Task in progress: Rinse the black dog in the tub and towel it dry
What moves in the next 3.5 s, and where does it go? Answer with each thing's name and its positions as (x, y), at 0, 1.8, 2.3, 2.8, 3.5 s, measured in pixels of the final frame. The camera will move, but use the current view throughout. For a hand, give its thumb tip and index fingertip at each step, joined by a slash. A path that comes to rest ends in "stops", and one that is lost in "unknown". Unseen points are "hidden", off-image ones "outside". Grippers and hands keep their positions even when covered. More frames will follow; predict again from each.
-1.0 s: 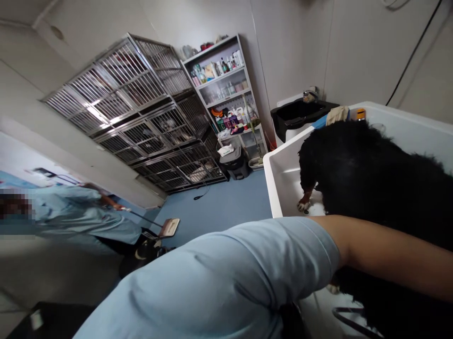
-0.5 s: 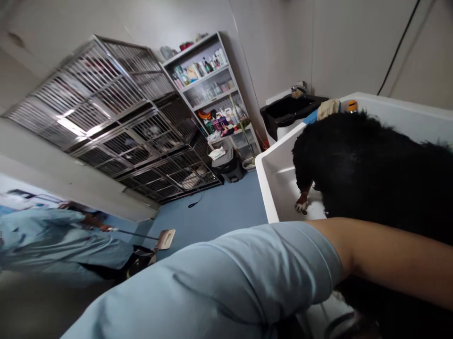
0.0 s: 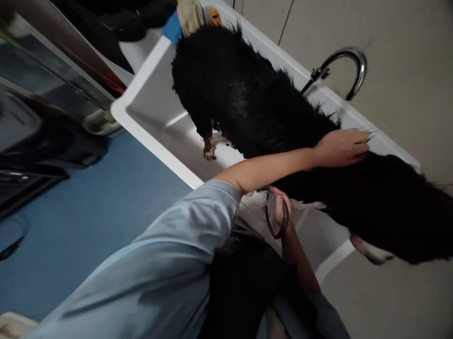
handheld shower sprayer with dark hose: (279, 205) (383, 174) (378, 160) (374, 146) (315, 160)
right hand: (277, 191)/(271, 186) (377, 148)/(376, 150) unknown

